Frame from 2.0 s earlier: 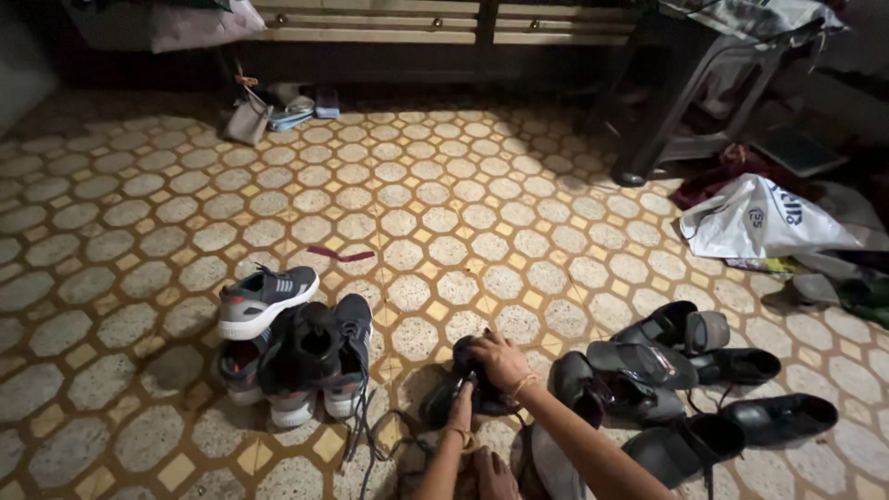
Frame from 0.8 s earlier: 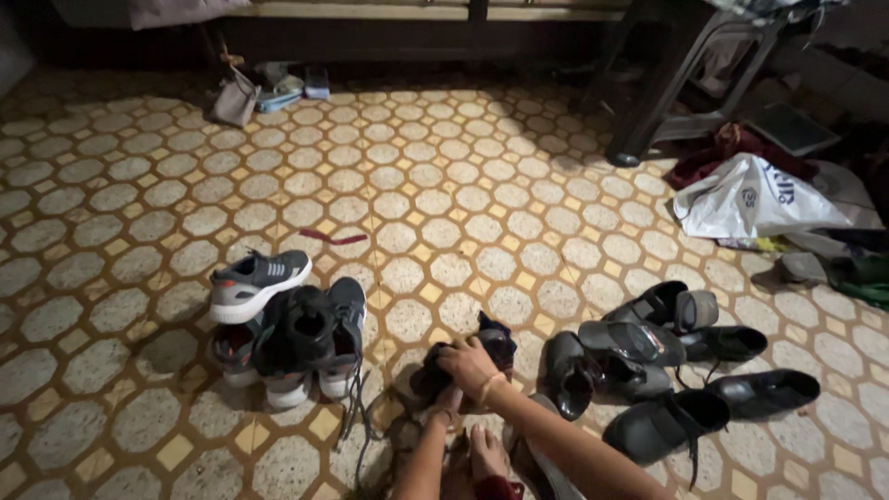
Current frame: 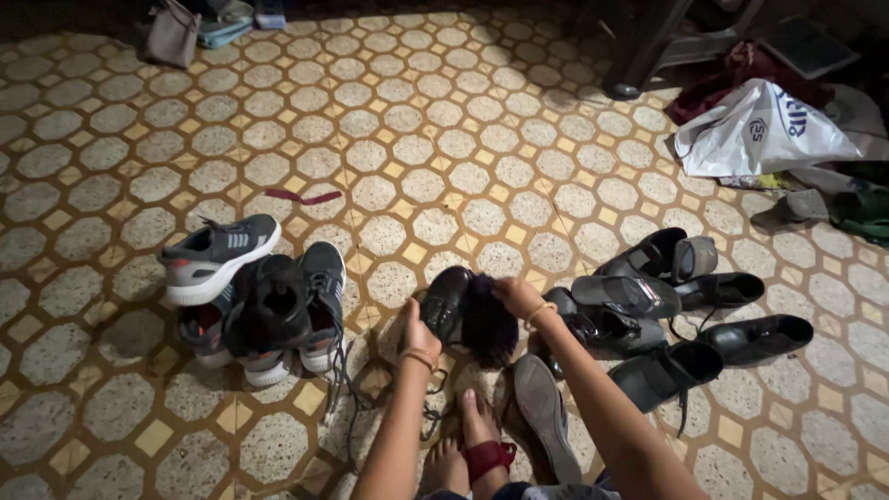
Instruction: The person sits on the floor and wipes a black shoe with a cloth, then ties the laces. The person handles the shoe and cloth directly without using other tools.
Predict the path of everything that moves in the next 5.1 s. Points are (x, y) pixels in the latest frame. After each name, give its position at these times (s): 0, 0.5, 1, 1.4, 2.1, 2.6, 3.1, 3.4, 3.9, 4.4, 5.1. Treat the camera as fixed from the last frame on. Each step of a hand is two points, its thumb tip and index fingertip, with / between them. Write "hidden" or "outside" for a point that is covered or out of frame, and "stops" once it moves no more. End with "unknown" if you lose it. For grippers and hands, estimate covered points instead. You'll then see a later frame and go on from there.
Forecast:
black leather shoe: (442, 306) (427, 303) (403, 301) (408, 300) (415, 309) (403, 303) (403, 309) (401, 307) (409, 299) (404, 299) (405, 308)
dark striped cloth: (488, 318) (470, 292) (467, 306) (469, 313) (468, 311) (474, 313) (473, 313) (469, 314) (469, 309) (470, 310) (461, 316)
left hand: (411, 297)/(438, 294) (393, 304)/(425, 289) (365, 307)/(404, 291) (368, 306)/(403, 294) (385, 302)/(416, 301) (366, 310)/(395, 299) (364, 314)/(396, 302) (356, 322)/(385, 329) (359, 319)/(392, 334) (362, 312)/(374, 318) (358, 317)/(400, 300)
right hand: (490, 289)/(492, 286) (430, 281)/(436, 264) (434, 327)/(438, 311) (394, 345)/(405, 333) (403, 325)/(419, 323) (391, 324)/(405, 312) (398, 331)/(409, 320) (388, 332)/(415, 319) (386, 325)/(423, 321) (389, 319)/(405, 312) (464, 308)/(450, 303)

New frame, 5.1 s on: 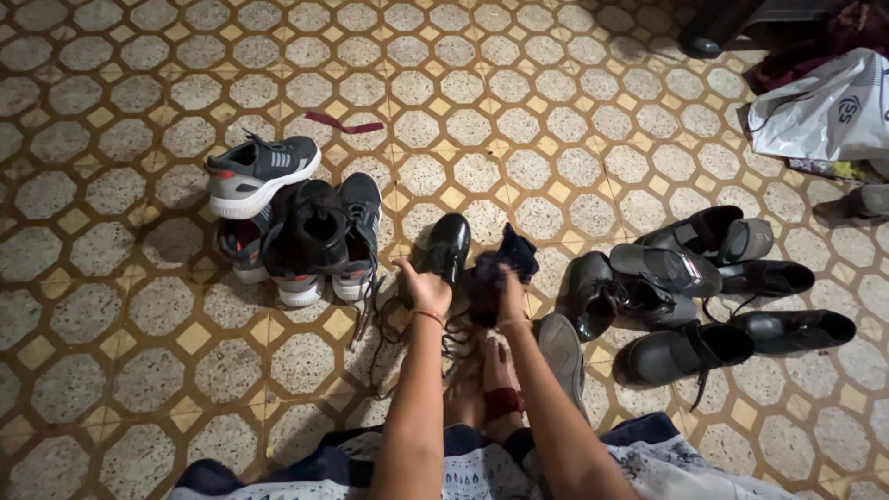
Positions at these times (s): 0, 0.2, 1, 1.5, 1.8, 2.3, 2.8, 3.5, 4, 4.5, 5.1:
black leather shoe: (443, 256) (445, 256) (435, 249) (432, 250) (434, 254) (440, 260) (444, 248) (518, 211) (499, 245) (483, 208) (520, 252)
dark striped cloth: (499, 272) (515, 276) (510, 269) (506, 267) (510, 272) (509, 266) (509, 268) (586, 196) (548, 243) (528, 248) (538, 213)
left hand: (396, 257)/(438, 246) (398, 259)/(442, 245) (402, 259)/(431, 255) (401, 263)/(434, 254) (398, 264)/(433, 250) (396, 259)/(434, 243) (396, 249)/(437, 237) (543, 232)/(542, 215) (534, 279)/(543, 252) (503, 253)/(501, 259) (529, 304)/(512, 286)
right hand: (503, 264)/(489, 257) (554, 265)/(531, 254) (425, 267)/(439, 269) (401, 277)/(429, 237) (408, 277)/(439, 244) (449, 267)/(456, 253) (555, 246)/(515, 240) (581, 207)/(564, 197) (520, 288)/(499, 246) (519, 276)/(521, 243) (526, 236)/(532, 205)

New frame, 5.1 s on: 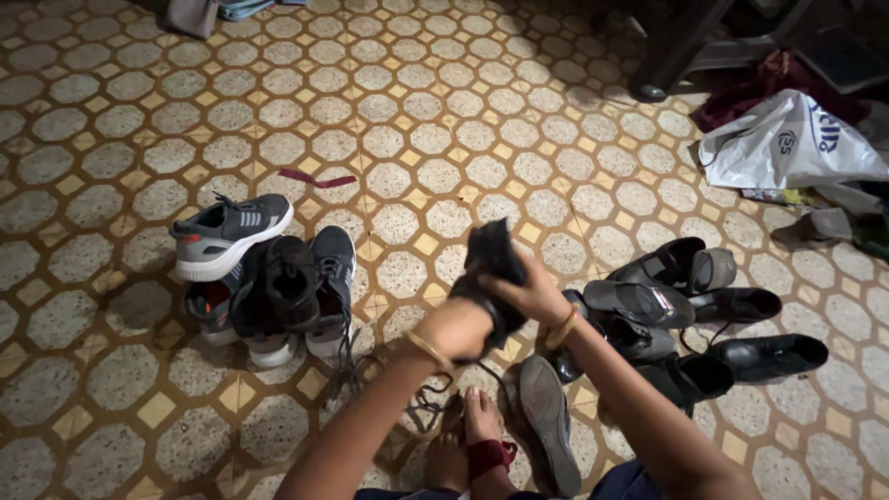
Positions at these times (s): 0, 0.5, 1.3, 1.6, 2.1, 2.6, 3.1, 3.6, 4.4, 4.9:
black leather shoe: (483, 294) (460, 273) (447, 269) (445, 288) (462, 290) (428, 266) (463, 272) (468, 261) (456, 267) (497, 263)
dark striped cloth: (493, 257) (502, 274) (490, 243) (491, 255) (496, 280) (541, 264) (482, 258) (468, 261) (476, 246) (535, 244)
left hand: (496, 346)/(480, 329) (438, 227)/(488, 249) (455, 238)/(478, 274) (478, 254)/(477, 271) (532, 297)/(493, 302) (412, 215)/(419, 249) (441, 234)/(456, 258) (447, 235)/(443, 264) (414, 237)/(426, 259) (470, 267)/(454, 283)
right hand: (484, 280)/(488, 249) (488, 300)/(495, 262) (473, 278)/(484, 245) (477, 261)/(477, 249) (493, 277)/(483, 269) (589, 200)/(554, 212) (472, 267)/(481, 262) (458, 292)/(465, 282) (476, 265)/(474, 260) (549, 209)/(524, 209)

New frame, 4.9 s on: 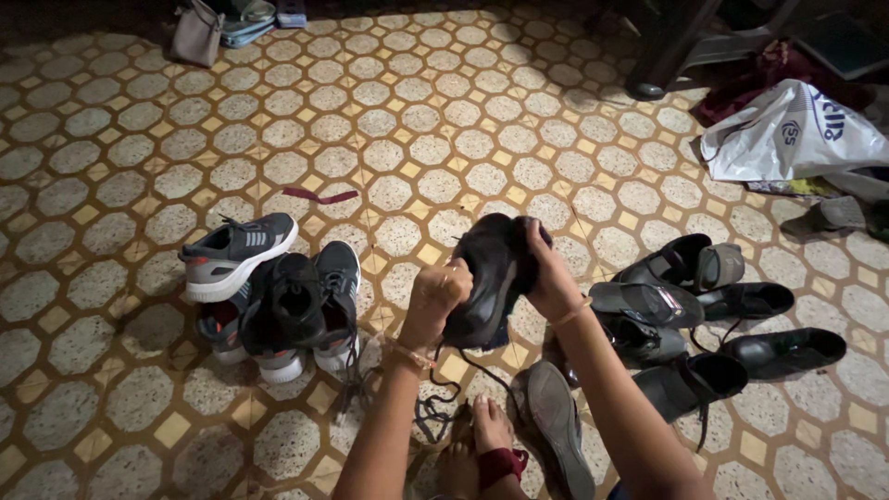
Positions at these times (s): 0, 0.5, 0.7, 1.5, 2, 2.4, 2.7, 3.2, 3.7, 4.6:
black leather shoe: (486, 278) (514, 258) (508, 260) (492, 243) (472, 260) (495, 286) (466, 287) (445, 295) (463, 289) (427, 228)
dark striped cloth: (525, 257) (567, 248) (559, 253) (566, 247) (489, 242) (551, 236) (505, 249) (480, 274) (474, 296) (538, 236)
left hand: (456, 283)/(444, 299) (495, 265)/(471, 286) (494, 267)/(470, 276) (457, 257)/(486, 253) (448, 271)/(492, 253) (526, 308)/(533, 311) (496, 307)/(505, 323) (505, 331)/(490, 294) (491, 308)/(493, 302) (390, 234)/(418, 213)
right hand: (535, 223)/(512, 223) (559, 222)/(558, 214) (552, 230)/(562, 230) (649, 216)/(589, 188) (481, 266)/(488, 223) (536, 238)/(523, 222) (496, 257)/(485, 257) (458, 318)/(438, 315) (444, 321)/(440, 306) (584, 210)/(557, 204)

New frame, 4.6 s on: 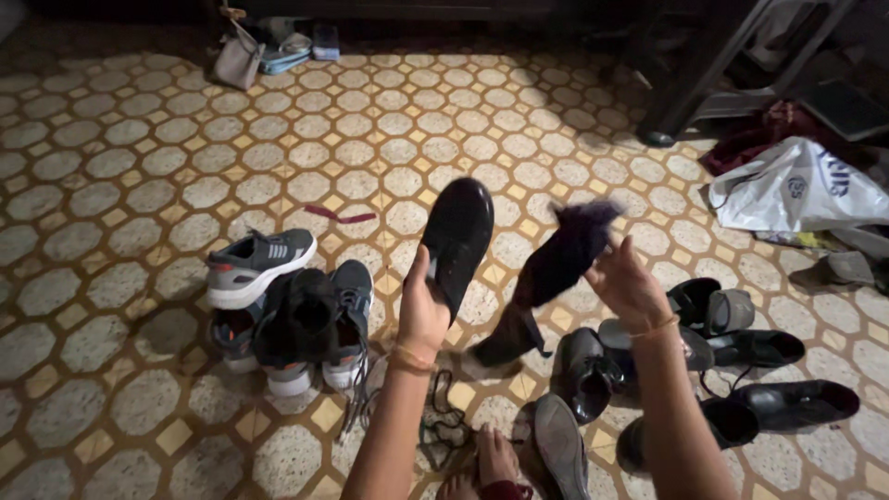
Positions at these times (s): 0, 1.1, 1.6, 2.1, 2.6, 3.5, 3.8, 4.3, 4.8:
black leather shoe: (454, 247) (509, 295) (441, 252) (457, 252) (450, 254) (445, 257) (419, 246) (461, 291) (467, 307)
dark striped cloth: (558, 264) (568, 261) (485, 316) (497, 289) (504, 283) (503, 289) (472, 332) (555, 266) (526, 294)
left hand: (419, 250)/(446, 233) (500, 298)/(533, 283) (380, 259)/(435, 237) (407, 264)/(459, 241) (404, 266)/(450, 240) (393, 264)/(437, 238) (366, 264)/(410, 233) (500, 291)/(492, 269) (502, 312)/(497, 295)
right hand: (606, 242)/(579, 235) (562, 284)/(563, 292) (474, 338)/(472, 328) (489, 321)/(489, 316) (489, 315)/(496, 286) (502, 305)/(501, 299) (475, 337)/(472, 331) (525, 293)/(518, 280) (512, 311)/(500, 294)

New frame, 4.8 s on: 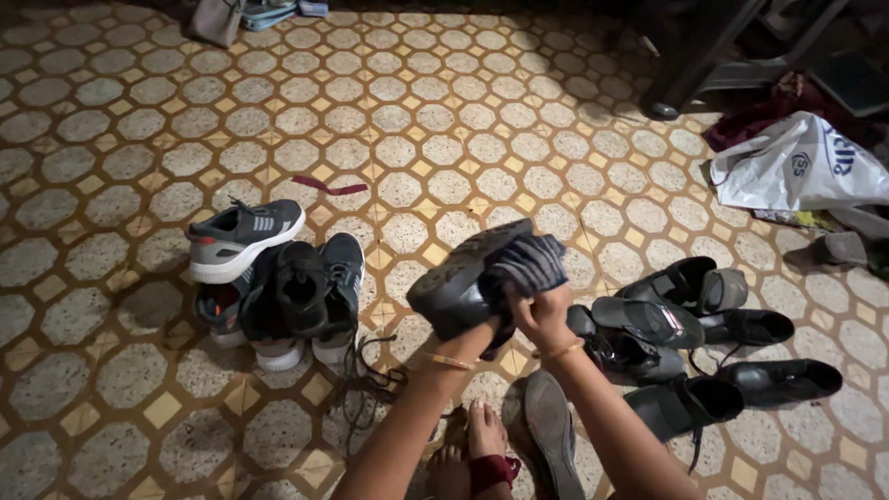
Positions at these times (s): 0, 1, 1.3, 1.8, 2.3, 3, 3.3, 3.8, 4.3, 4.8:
black leather shoe: (464, 281) (461, 275) (479, 289) (482, 278) (478, 281) (464, 228) (456, 235) (473, 234) (493, 226) (430, 235)
dark striped cloth: (525, 268) (493, 289) (546, 263) (575, 247) (578, 248) (478, 318) (499, 277) (507, 260) (523, 254) (521, 259)
left hand: (500, 286)/(495, 269) (501, 292)/(498, 281) (519, 290)/(516, 281) (518, 291)/(519, 280) (518, 287)/(514, 284) (412, 238)/(438, 226) (418, 246)/(456, 240) (440, 259)/(479, 249) (437, 242)/(477, 224) (405, 262)/(433, 300)
right hand: (511, 285)/(498, 267) (480, 328)/(462, 302) (526, 271)/(523, 255) (551, 242)/(551, 232) (573, 234)/(568, 226) (463, 313)/(461, 302) (465, 311)/(467, 277) (471, 301)/(473, 293) (482, 306)/(486, 251) (453, 323)/(474, 283)

